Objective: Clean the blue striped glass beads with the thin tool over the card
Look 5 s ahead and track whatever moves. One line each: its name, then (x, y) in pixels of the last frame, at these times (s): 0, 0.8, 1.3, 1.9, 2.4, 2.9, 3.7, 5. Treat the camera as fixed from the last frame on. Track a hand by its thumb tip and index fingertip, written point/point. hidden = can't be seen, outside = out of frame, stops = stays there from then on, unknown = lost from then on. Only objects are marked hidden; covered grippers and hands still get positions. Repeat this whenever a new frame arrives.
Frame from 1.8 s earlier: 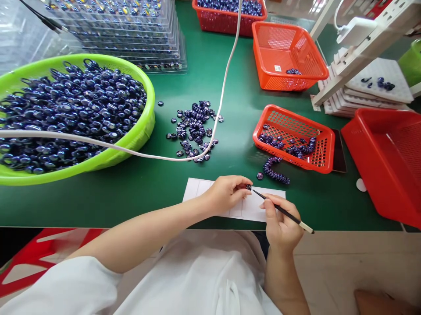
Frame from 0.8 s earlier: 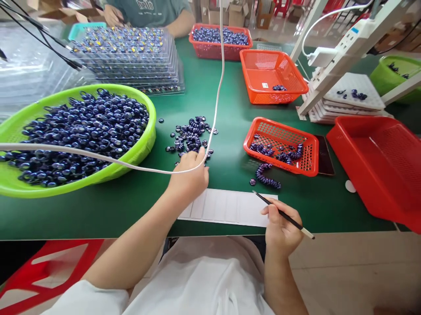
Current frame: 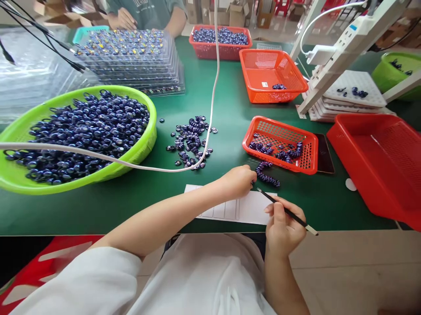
black tweezers with a pale end: (288, 212) (267, 200) (271, 214) (275, 214) (263, 214) (268, 203) (270, 204) (278, 204)
white lined card: (230, 206) (227, 207) (231, 208) (234, 213) (231, 206) stops
left hand: (250, 183)/(254, 184) (228, 208)/(233, 210) (226, 211)/(237, 207) (229, 210)/(242, 210) (237, 183)/(244, 183) (225, 213)/(235, 207) (227, 213)/(236, 206) (227, 200)/(235, 193)
right hand: (278, 203)/(281, 203) (256, 197)/(259, 198) (258, 211)/(260, 211) (265, 210)/(266, 208) (257, 210)/(256, 208) (255, 199)/(257, 200) (256, 200)/(258, 202) (267, 198)/(271, 200)

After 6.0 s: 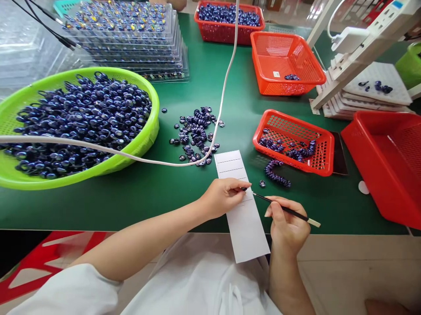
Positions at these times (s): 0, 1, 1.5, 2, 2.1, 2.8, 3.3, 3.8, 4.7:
black tweezers with a pale end: (287, 209) (289, 209) (287, 211) (279, 209) (278, 209) (277, 209) (267, 218) (272, 210) (275, 209)
left hand: (243, 193)/(251, 187) (248, 194)/(245, 192) (246, 196)/(251, 190) (243, 196)/(251, 179) stops
right hand: (274, 202)/(278, 203) (277, 202)/(281, 204) (272, 203)/(275, 203) (264, 202)/(267, 200) (264, 202)/(266, 200) (263, 203)/(264, 199) (256, 212)/(252, 209) (260, 205)/(259, 199) (262, 203)/(263, 199)

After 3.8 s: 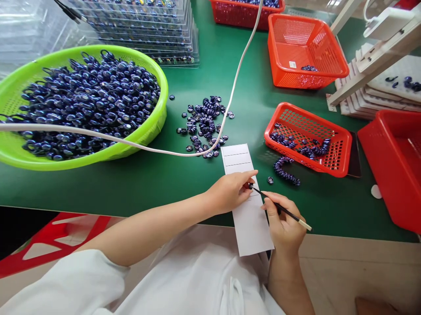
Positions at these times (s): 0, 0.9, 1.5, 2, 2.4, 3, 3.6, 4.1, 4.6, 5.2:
black tweezers with a pale end: (281, 208) (284, 207) (316, 216) (313, 214) (302, 208) (284, 202) (288, 203) (283, 202) (291, 205) (305, 208)
left hand: (248, 189)/(259, 174) (250, 191)/(260, 176) (263, 180)/(273, 178) (267, 181)/(265, 183) (245, 192)/(253, 192) (239, 207)/(247, 203) (239, 206)/(246, 203) (239, 204)/(248, 202) (237, 200)/(249, 198) (262, 193)/(262, 190)
right hand: (268, 202)/(268, 196) (270, 200)/(272, 196) (308, 207)/(309, 207) (306, 206)/(307, 207) (290, 200)/(290, 199) (270, 197)/(271, 198) (273, 199)/(275, 200) (269, 198)/(270, 199) (277, 200)/(278, 201) (296, 201)/(299, 203)

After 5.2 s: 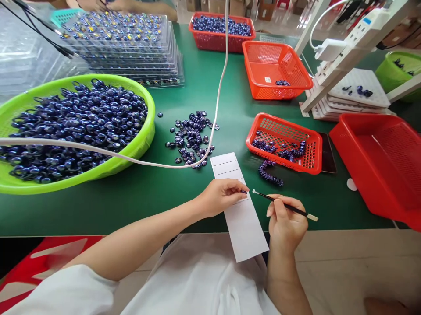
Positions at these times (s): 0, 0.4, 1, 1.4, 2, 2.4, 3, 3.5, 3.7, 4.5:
black tweezers with a pale end: (287, 206) (286, 206) (284, 207) (283, 208) (269, 207) (269, 208) (270, 205) (278, 205) (282, 208) (280, 210)
left hand: (247, 196)/(248, 193) (246, 200)/(244, 197) (246, 200)/(241, 192) (246, 199)/(246, 194) (238, 203)/(251, 198) (240, 198)/(248, 196) (241, 203)/(250, 195) (243, 201)/(249, 194) stops
right hand: (278, 199)/(282, 202) (277, 200)/(281, 202) (273, 201)/(277, 203) (272, 202)/(277, 204) (261, 206)/(265, 204) (261, 207)/(265, 204) (262, 205)/(266, 203) (267, 203)/(271, 202) (270, 202)/(274, 203) (264, 203)/(266, 202)

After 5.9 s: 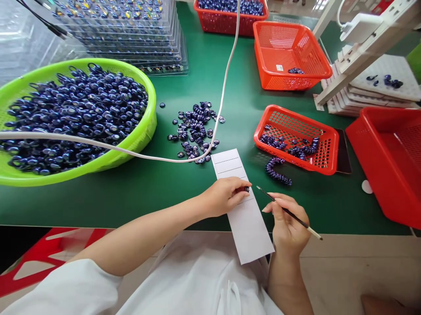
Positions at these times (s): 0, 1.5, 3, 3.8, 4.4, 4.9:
black tweezers with a pale end: (289, 214) (291, 211) (317, 222) (303, 208) (278, 205) (280, 207)
curved row of stacked blue beads: (272, 173) (272, 173) (269, 166) (260, 166) stops
left hand: (246, 194)/(253, 188) (208, 151)/(211, 134) (274, 190)/(270, 187) (255, 190)/(257, 185) (232, 215)/(242, 208) (231, 216)/(241, 208)
right hand: (274, 206)/(276, 203) (278, 205)/(279, 200) (313, 212)/(311, 217) (295, 205)/(297, 203) (263, 202)/(265, 203) (265, 203)/(268, 204)

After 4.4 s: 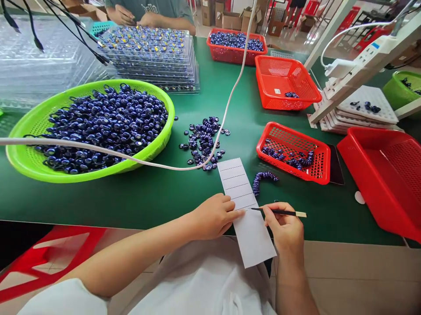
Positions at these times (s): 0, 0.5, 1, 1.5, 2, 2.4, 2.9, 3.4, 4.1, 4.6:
black tweezers with a pale end: (278, 211) (281, 213) (277, 211) (283, 213) (298, 215) (294, 215) (286, 221) (282, 217) (292, 217) (289, 217)
left hand: (235, 220)/(245, 213) (235, 221)/(244, 214) (234, 220)/(244, 213) (234, 219)/(244, 213) (254, 204)/(259, 200) (248, 202)/(255, 198) (248, 203)/(257, 204) (252, 205)/(257, 202) stops
right hand: (264, 208)/(267, 209) (267, 208)/(269, 210) (264, 207)/(266, 209) (270, 208)/(273, 209) (288, 207)/(293, 210) (284, 209)/(290, 212) (280, 220)/(282, 218) (275, 218)/(278, 216) (280, 209)/(285, 212) (274, 211)/(278, 211)

